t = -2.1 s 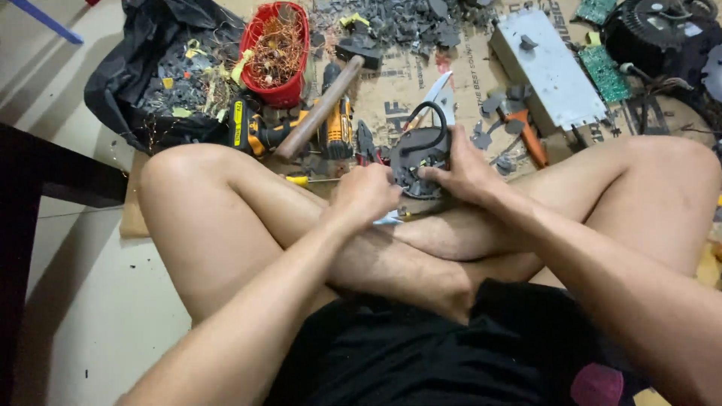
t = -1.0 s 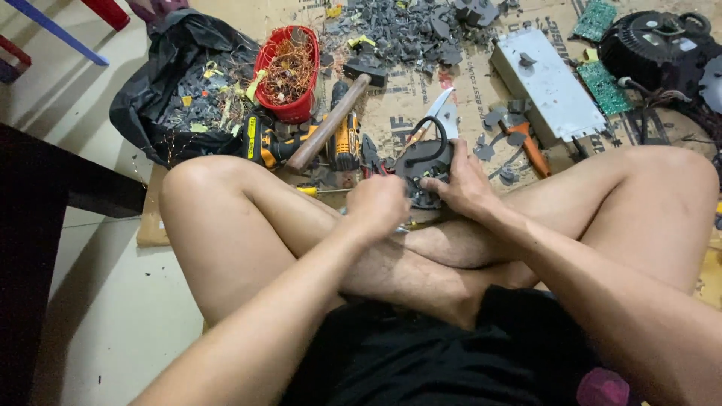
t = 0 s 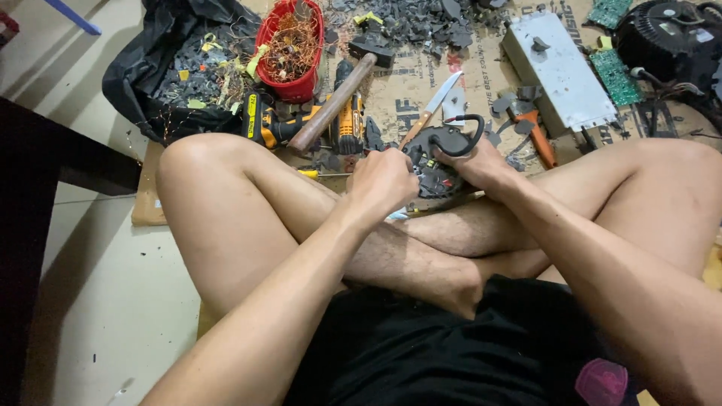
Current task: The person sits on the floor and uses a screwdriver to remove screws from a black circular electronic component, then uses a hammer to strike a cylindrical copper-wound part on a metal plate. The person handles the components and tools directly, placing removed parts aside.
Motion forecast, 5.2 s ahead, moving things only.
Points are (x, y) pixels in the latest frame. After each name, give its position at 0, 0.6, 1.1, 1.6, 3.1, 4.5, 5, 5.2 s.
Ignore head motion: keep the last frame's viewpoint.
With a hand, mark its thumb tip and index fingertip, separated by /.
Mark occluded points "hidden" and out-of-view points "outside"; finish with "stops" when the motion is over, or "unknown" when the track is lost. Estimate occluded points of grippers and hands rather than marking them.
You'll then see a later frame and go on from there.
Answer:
black round electronic housing with cable: (438, 164) (451, 151) (443, 160) (444, 160) (452, 185) (448, 186) stops
left hand: (407, 179)/(407, 188) (447, 172)/(441, 179) (443, 188)/(443, 198) (439, 188)/(443, 198) (421, 204)/(422, 198) (423, 200)/(419, 204) (413, 198)/(415, 194) (412, 193)/(417, 189)
right hand: (427, 155)/(442, 145) (439, 166)/(455, 146) (449, 163)/(455, 143) (439, 149)/(456, 140) (423, 172)/(426, 153) (421, 164)/(423, 161) (421, 177)/(421, 163) (425, 164)/(429, 153)

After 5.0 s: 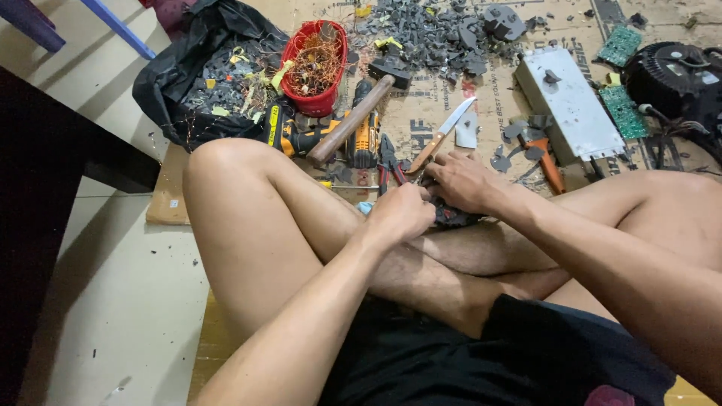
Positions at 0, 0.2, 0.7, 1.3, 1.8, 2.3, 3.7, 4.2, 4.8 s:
black round electronic housing with cable: (455, 201) (457, 200) (456, 191) (458, 186) (454, 184) (454, 176) (457, 175) (459, 166) (454, 167)
left hand: (427, 209)/(428, 206) (427, 204)/(430, 201) (432, 212)/(430, 207) (421, 192)/(409, 194) (426, 216)/(427, 220) (416, 192)/(415, 197) (429, 199)/(430, 203) (423, 178)/(425, 182) (427, 201)/(431, 202)
right hand: (433, 190)/(433, 177) (438, 177)/(443, 168) (488, 100)/(504, 99) (450, 188)/(466, 154) (451, 174)/(473, 151) (455, 173)/(482, 154) (461, 167)/(489, 152) (465, 159)/(491, 147) (454, 164)/(480, 144)

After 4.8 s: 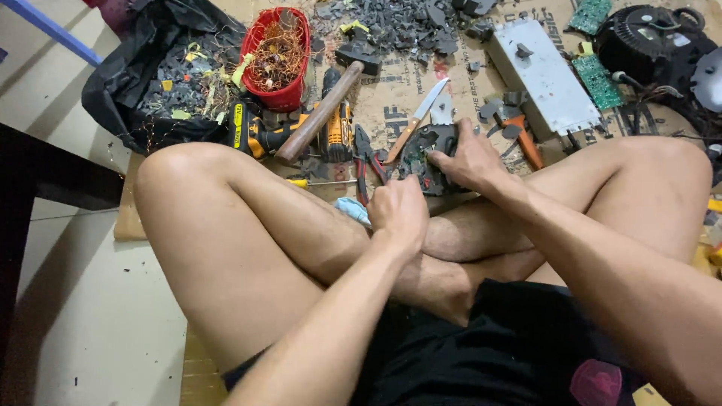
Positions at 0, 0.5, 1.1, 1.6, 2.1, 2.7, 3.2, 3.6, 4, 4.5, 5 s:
black round electronic housing with cable: (430, 159) (437, 158) (434, 161) (438, 168) (446, 173) (449, 172) (449, 172) (449, 172) (449, 172) (449, 172) (476, 160)
screwdriver with tape-wrapped handle: hidden (410, 183) (390, 180) (400, 197) (409, 212) stops
left hand: (406, 196)/(410, 197) (419, 182)/(414, 183) (400, 184)/(394, 183) (411, 180)/(404, 179) (424, 188)/(413, 171) (429, 164)/(414, 169) (410, 179)/(404, 180) (424, 152)/(423, 158) (457, 118)/(456, 123) (429, 177)/(414, 180) (447, 162)/(434, 171)
right hand: (431, 154)/(457, 131) (438, 150)/(465, 137) (424, 151)/(442, 138) (424, 168)/(416, 147) (430, 174)/(420, 153) (496, 87)/(491, 110) (447, 137)/(468, 129) (468, 108)/(480, 117) (479, 128)/(493, 133) (595, 99)/(577, 102) (512, 120)/(516, 123)

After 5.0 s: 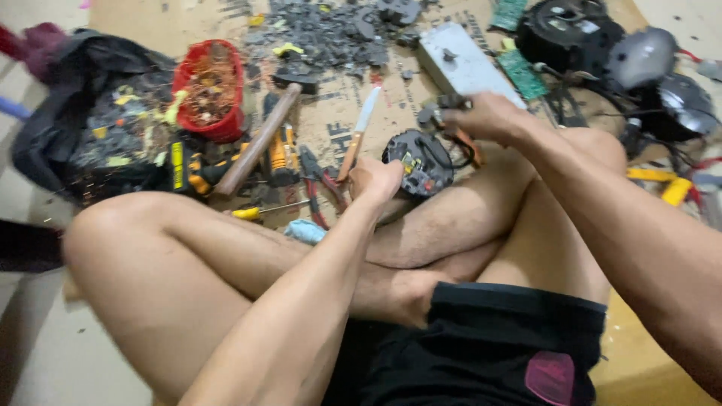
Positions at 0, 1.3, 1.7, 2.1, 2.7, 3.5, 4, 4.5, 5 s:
black round electronic housing with cable: (417, 164) (511, 153) stops
orange-handled paintbrush: (465, 140) (430, 107) (466, 152) (415, 174) (365, 88) (318, 107) (332, 69) (369, 138) (317, 115)
rectangular silver metal box: (467, 72) (468, 80) (475, 82) (481, 76) (476, 81) (441, 95) (408, 124) (444, 97) (445, 102)
small yellow-taped copper coil part: hidden (497, 85) (512, 84) (507, 84) (497, 87) hidden hidden hidden hidden
left hand: (391, 168)/(381, 178) (435, 139)/(424, 127) (448, 149)/(438, 152) (403, 174)/(399, 170) (364, 99)/(363, 102) (321, 132)/(313, 125) (323, 88)/(327, 100) (380, 138)/(363, 160) (322, 133)/(312, 140)
right hand: (445, 120)/(451, 122) (481, 105)/(475, 99) (489, 101)/(495, 92) (480, 103)/(484, 92) (470, 94)/(482, 102) (459, 128)/(482, 102) (437, 157)/(456, 124) (451, 133)/(482, 110) (450, 121)/(482, 112)

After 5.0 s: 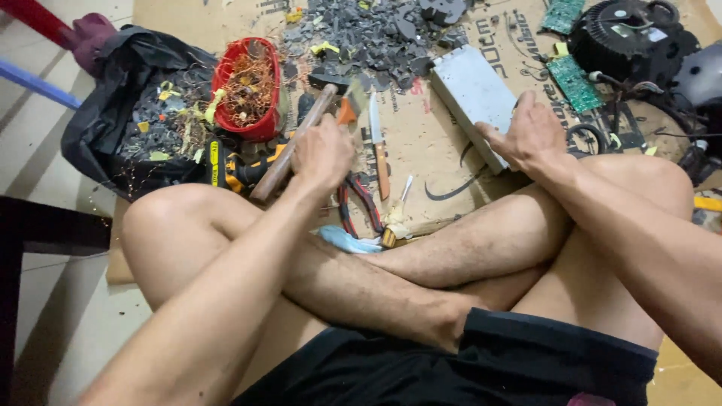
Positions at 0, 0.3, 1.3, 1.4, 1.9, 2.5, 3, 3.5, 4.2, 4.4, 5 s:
screwdriver with tape-wrapped handle: (395, 221) (395, 221) (395, 221) (395, 221) (395, 221) (395, 221) (392, 219) (395, 248) stops
orange-handled paintbrush: (344, 113) (343, 138) (339, 165) stops
rectangular silver metal box: (479, 104) (476, 100) (447, 133) stops
wooden-handled hammer: (300, 133) (300, 133) (284, 123) (278, 117) stops
small yellow-taped copper coil part: hidden (517, 106) (457, 141) (451, 144) (451, 153) (453, 155) (456, 151) (437, 154) (406, 160) (420, 158) (439, 161)
left hand: (349, 131)/(339, 137) (344, 170)/(341, 163) (299, 170)/(295, 170) (286, 154)/(279, 155) (303, 167)/(290, 159) (305, 170)/(291, 161) (410, 207)/(403, 197) (439, 165)/(440, 153) (415, 173)/(404, 154) (430, 170)/(423, 149) (433, 157)/(430, 153)
right hand: (483, 123)/(519, 115) (484, 123)/(518, 110) (456, 139)/(458, 136) (454, 145)/(454, 139) (443, 152)/(454, 147) (459, 149)/(462, 142) (461, 147)/(465, 138) (450, 150)/(449, 148) (509, 63)/(508, 68) (444, 131)/(454, 123) (442, 160)/(447, 152)

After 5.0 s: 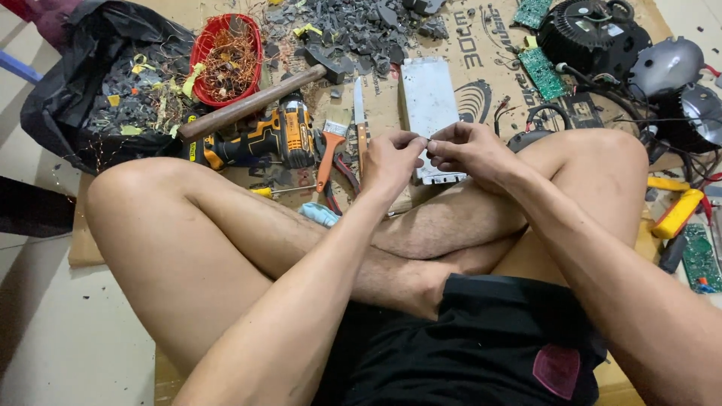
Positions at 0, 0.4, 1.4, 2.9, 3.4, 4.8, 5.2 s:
screwdriver with tape-wrapped handle: (399, 201) (399, 201) (399, 201) (465, 110) (458, 113) (454, 127) (445, 130)
left hand: (420, 142)/(417, 140) (422, 147)/(418, 147) (375, 188)/(360, 176) (340, 180)/(338, 162) (341, 179)/(338, 162) (344, 177)/(338, 163) (339, 165)/(335, 150)
right hand: (428, 147)/(432, 141) (431, 153)/(435, 148) (425, 143)/(447, 151) (451, 119)/(461, 127) (437, 139)/(451, 133) (441, 141)/(443, 142) (432, 143)/(440, 148)

